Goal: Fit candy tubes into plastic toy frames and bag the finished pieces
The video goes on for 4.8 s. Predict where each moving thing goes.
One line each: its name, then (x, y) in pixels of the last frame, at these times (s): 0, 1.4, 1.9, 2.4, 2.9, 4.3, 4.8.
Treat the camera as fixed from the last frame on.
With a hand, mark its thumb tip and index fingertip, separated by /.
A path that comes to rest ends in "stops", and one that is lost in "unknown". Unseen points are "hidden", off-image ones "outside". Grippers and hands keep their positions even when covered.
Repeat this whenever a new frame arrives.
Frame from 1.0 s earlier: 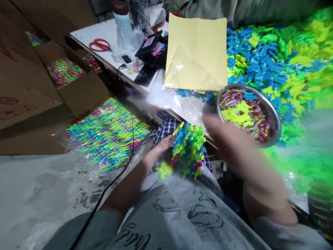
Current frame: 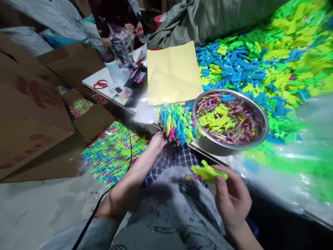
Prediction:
bundle of colorful plastic candy toys: (178, 124) (175, 119) (175, 119) (174, 119) (175, 120) (174, 120) (165, 117)
yellow plastic toy with candy tube: (208, 172) (195, 147) (193, 141) (191, 143) (186, 137) hidden hidden
left hand: (166, 132)/(167, 132) (168, 143)/(172, 145) (177, 138)/(179, 140) (169, 138)/(169, 136) (171, 136)/(172, 134) (170, 136)/(172, 136) (156, 130)/(159, 128)
right hand: (219, 177)/(216, 168) (183, 154)/(183, 154) (185, 148)/(183, 146) (181, 149)/(183, 144) (178, 143)/(179, 139) (175, 140)/(177, 137) (158, 145)/(154, 138)

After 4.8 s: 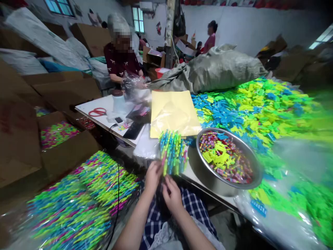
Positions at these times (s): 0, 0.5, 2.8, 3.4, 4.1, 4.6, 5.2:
bundle of colorful plastic candy toys: (173, 152) (173, 152) (173, 156) (182, 159) (191, 175) (206, 187) (193, 162)
clear plastic bag: (170, 119) (170, 119) (170, 119) (170, 119) (170, 119) (171, 118) (160, 118)
left hand: (163, 166)/(165, 164) (153, 145)/(154, 140) unknown
right hand: (165, 185)/(161, 176) (196, 187)/(192, 182) (182, 176)/(180, 171) (179, 180)/(177, 177) (193, 192)/(187, 189) (202, 211)/(198, 206) (185, 185)/(187, 176)

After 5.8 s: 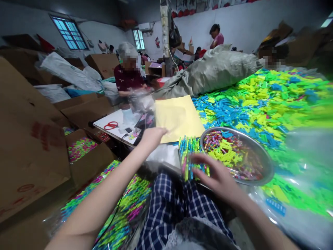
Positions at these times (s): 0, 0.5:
clear plastic bag: (171, 119) (174, 131)
right hand: (186, 173)/(183, 160) (181, 119)/(183, 121)

